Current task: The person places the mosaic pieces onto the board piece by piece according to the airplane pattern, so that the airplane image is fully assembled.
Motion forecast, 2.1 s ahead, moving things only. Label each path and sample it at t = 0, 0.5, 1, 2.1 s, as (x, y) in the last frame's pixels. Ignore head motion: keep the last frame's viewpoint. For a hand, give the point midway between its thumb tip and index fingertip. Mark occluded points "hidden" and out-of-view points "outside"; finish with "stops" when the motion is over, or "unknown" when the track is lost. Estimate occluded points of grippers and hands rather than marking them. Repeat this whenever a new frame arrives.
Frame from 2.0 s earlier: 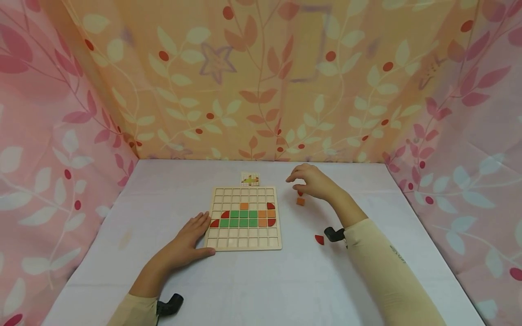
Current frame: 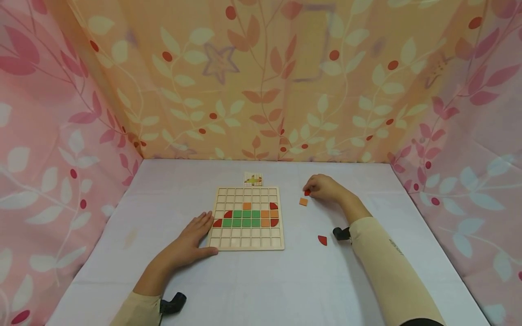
red quarter-circle mosaic piece: (308, 192) (304, 190) (290, 188) (254, 191)
right hand: (307, 193) (304, 190) (289, 188) (252, 192)

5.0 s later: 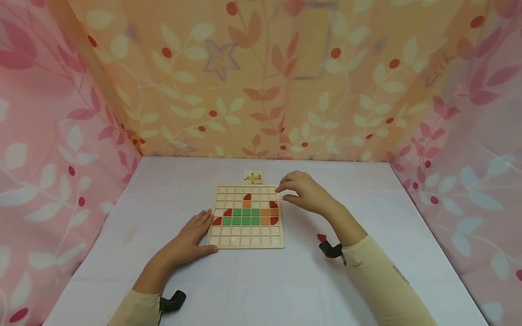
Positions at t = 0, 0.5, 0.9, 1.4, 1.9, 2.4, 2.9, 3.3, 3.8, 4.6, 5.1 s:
orange square mosaic piece: (303, 200) (303, 200) (303, 200) (303, 200) (303, 200) (301, 200) (291, 196) (276, 199) (260, 207) (247, 220) (246, 226)
right hand: (279, 197) (296, 200) (300, 197) (301, 198) (301, 201) (300, 200) (289, 198) (274, 200) (255, 209) (243, 222) (241, 228)

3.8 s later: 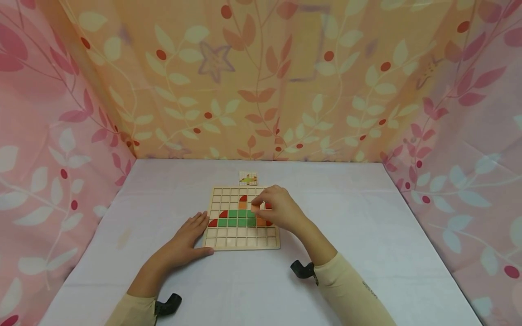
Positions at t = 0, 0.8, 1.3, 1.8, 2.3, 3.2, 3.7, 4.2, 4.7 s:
orange square mosaic piece: (255, 208) (243, 221) (242, 227) (241, 231) stops
right hand: (251, 210) (239, 223) (237, 229) (237, 233) (237, 234) (237, 235) (246, 224) (279, 218) (309, 226)

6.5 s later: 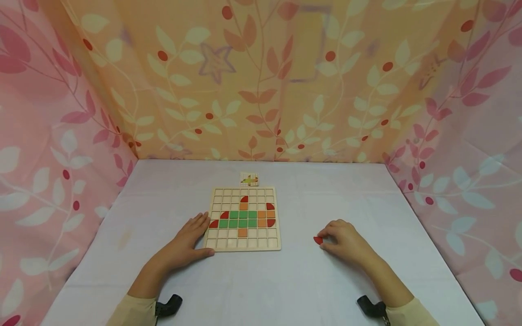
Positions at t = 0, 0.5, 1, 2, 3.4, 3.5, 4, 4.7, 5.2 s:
red quarter-circle mosaic piece: (318, 240) (315, 238) (305, 230) (264, 224) (242, 242) stops
right hand: (320, 243) (317, 240) (307, 231) (264, 229) (243, 246) stops

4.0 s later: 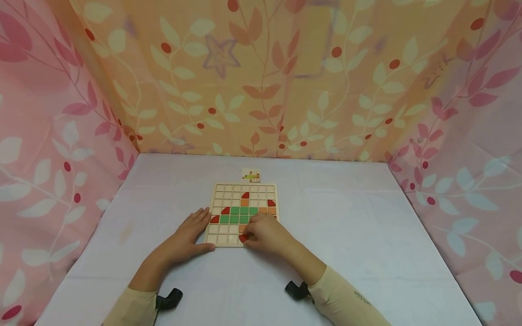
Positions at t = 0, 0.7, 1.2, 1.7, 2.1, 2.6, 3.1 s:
right hand: (243, 243) (243, 243) (243, 242) (245, 238) (257, 229) (280, 223) (305, 221)

